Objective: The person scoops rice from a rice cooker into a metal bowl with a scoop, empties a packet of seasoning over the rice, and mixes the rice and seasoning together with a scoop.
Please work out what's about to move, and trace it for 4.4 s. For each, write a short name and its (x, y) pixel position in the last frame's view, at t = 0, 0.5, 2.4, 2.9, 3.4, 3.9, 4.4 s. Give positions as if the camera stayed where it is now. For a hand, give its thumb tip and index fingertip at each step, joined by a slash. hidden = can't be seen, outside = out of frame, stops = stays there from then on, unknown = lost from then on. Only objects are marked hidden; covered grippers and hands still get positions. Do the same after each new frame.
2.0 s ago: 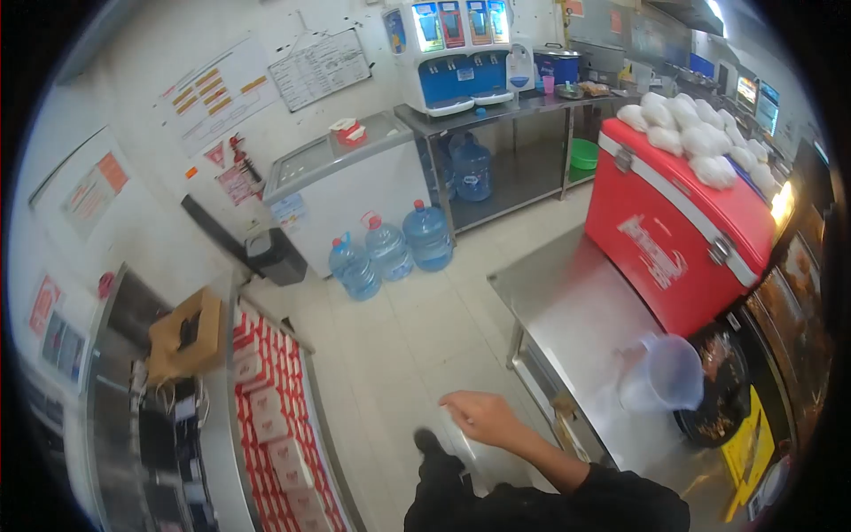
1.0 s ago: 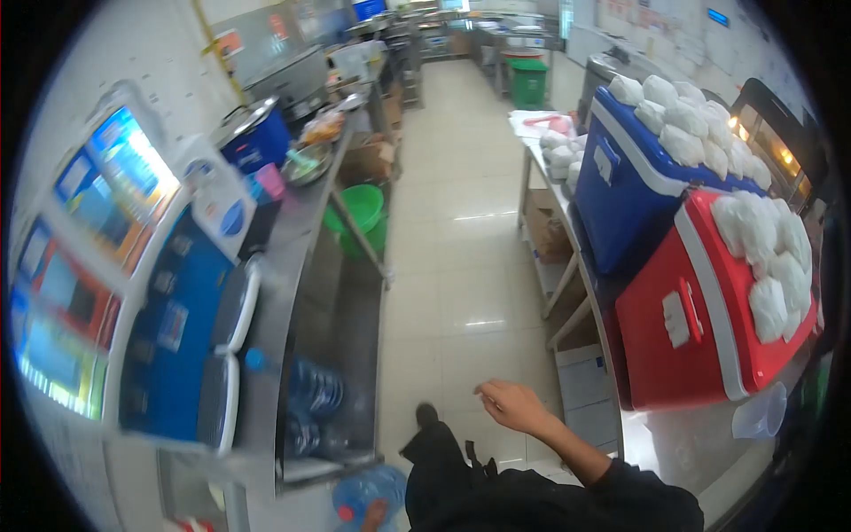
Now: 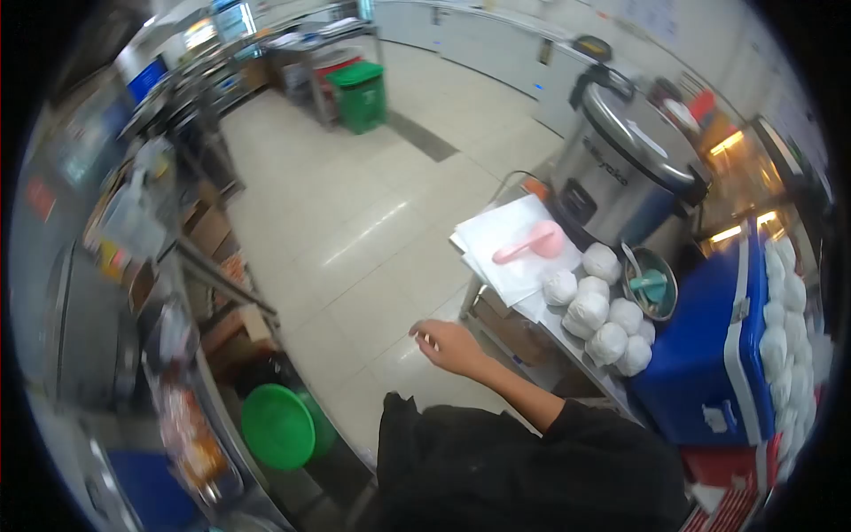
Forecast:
pink plastic scoop: (537, 242) (541, 229) hidden hidden (59, 306) hidden (205, 526)
right hand: (422, 357)/(416, 349) (529, 229)/(548, 222) unknown

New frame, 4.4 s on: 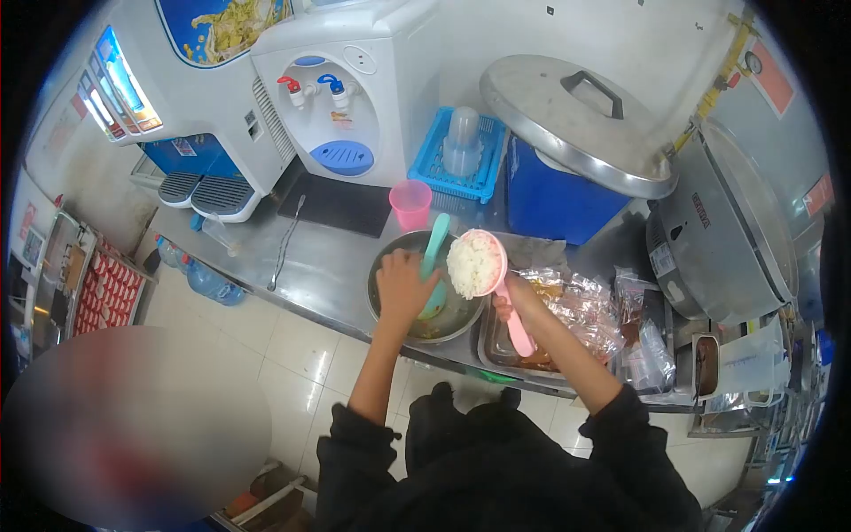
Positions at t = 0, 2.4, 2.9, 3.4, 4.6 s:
pink plastic scoop: (483, 271) hidden hidden (796, 216) (745, 255)
teal plastic scoop: (432, 273) hidden hidden (386, 298) (386, 298)

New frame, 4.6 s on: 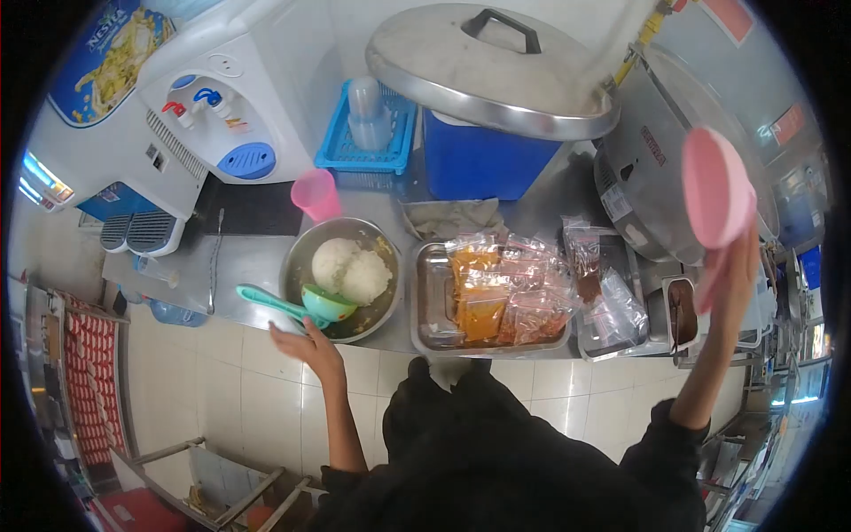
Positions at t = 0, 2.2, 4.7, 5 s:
pink plastic scoop: (717, 202) hidden hidden (626, 99)

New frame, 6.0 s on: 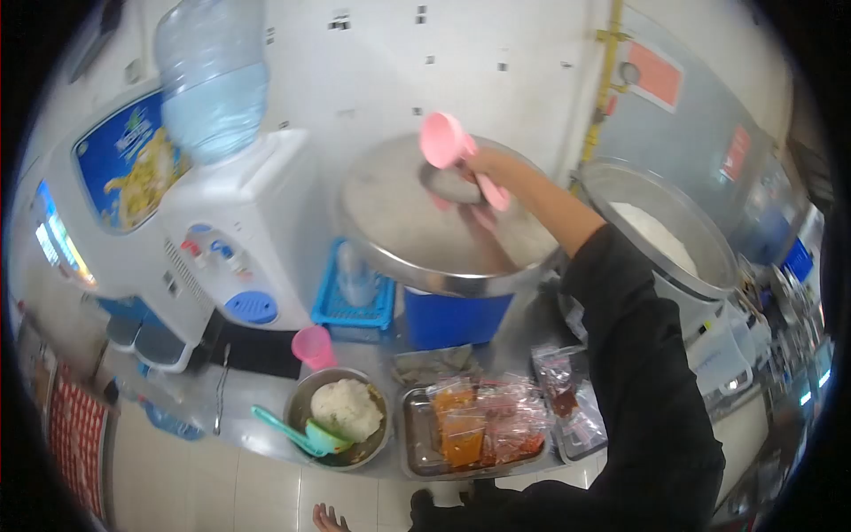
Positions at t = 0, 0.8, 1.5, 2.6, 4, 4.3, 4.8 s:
pink plastic scoop: (453, 149) (701, 143) (679, 172) (473, 314) outside hidden hidden
metal mixing bowl: (338, 418) (338, 418) (338, 418) (338, 418) outside hidden hidden
large steel rice cooker lid: (452, 210) (673, 195) (654, 220) (634, 238) hidden hidden hidden
left hand: (320, 510)/(316, 503) (335, 488)/(325, 479) (348, 493)/(332, 485) (339, 461)/(325, 451) unknown
right hand: (467, 159)/(463, 165) (701, 166)/(701, 168) (677, 190)/(678, 191) (508, 312)/(506, 295) outside unknown

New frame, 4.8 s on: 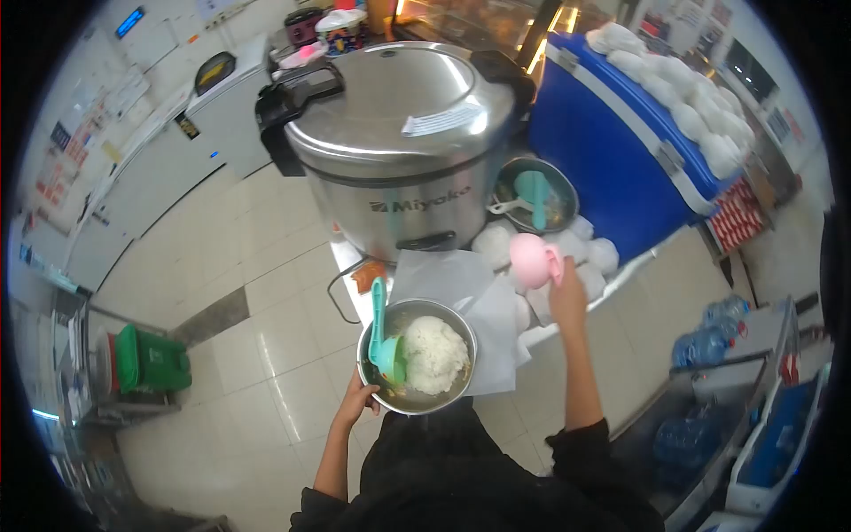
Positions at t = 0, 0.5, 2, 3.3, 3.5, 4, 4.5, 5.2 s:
orange seasoning packet: (367, 275) (367, 275) (347, 268) (426, 371) (436, 369) (441, 359) (437, 366) (435, 359)
left hand: (375, 386)/(368, 359) (329, 277)/(333, 275) (329, 264)/(330, 262) (419, 387)/(417, 371) (433, 385)/(435, 378) (438, 366)/(445, 376) (430, 366)/(439, 379) (425, 378)/(428, 388)
right hand: (547, 277)/(553, 264) (545, 276)/(553, 246) (311, 354)/(305, 342) (435, 386)/(437, 379) (441, 378)/(444, 378) (442, 367)/(448, 357) (436, 361)/(438, 369) (418, 366)/(408, 378)

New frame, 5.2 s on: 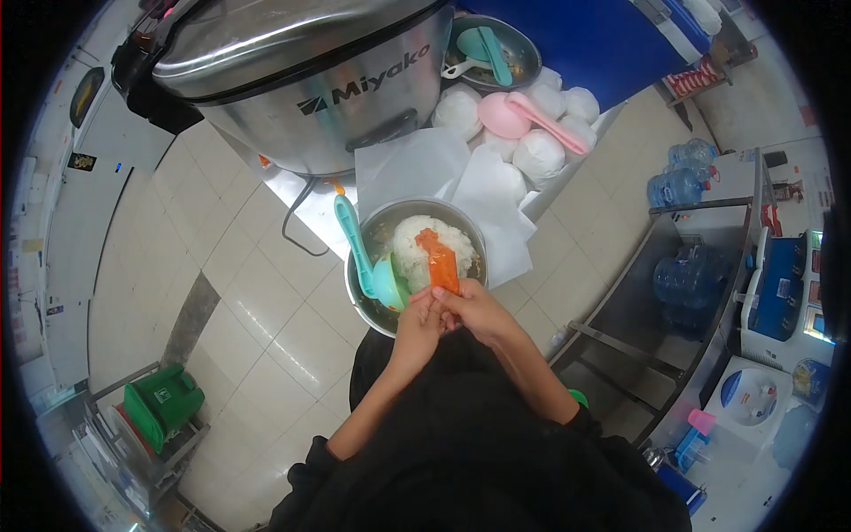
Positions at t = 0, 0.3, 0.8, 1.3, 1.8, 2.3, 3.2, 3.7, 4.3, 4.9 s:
orange seasoning packet: (443, 269) (436, 261) (434, 273) (428, 278) (440, 266) (442, 274) (488, 397) (204, 504) (135, 367) (127, 396)
left hand: (444, 297)/(451, 307) (438, 299)/(440, 307) (438, 301)/(441, 307) (434, 297)/(441, 308) (447, 306)/(448, 313) (445, 299)/(458, 304) (382, 443)/(406, 437) (379, 508)/(385, 508) (228, 428)/(245, 429) (171, 443)/(174, 437)
right hand: (433, 288)/(426, 306) (431, 275)/(420, 285) (441, 263)/(425, 284) (433, 281)/(418, 293) (435, 265)/(427, 283) (443, 275)/(432, 290) (464, 416)/(483, 412) (208, 502)/(207, 502) (139, 369)/(138, 368) (129, 397)/(130, 397)

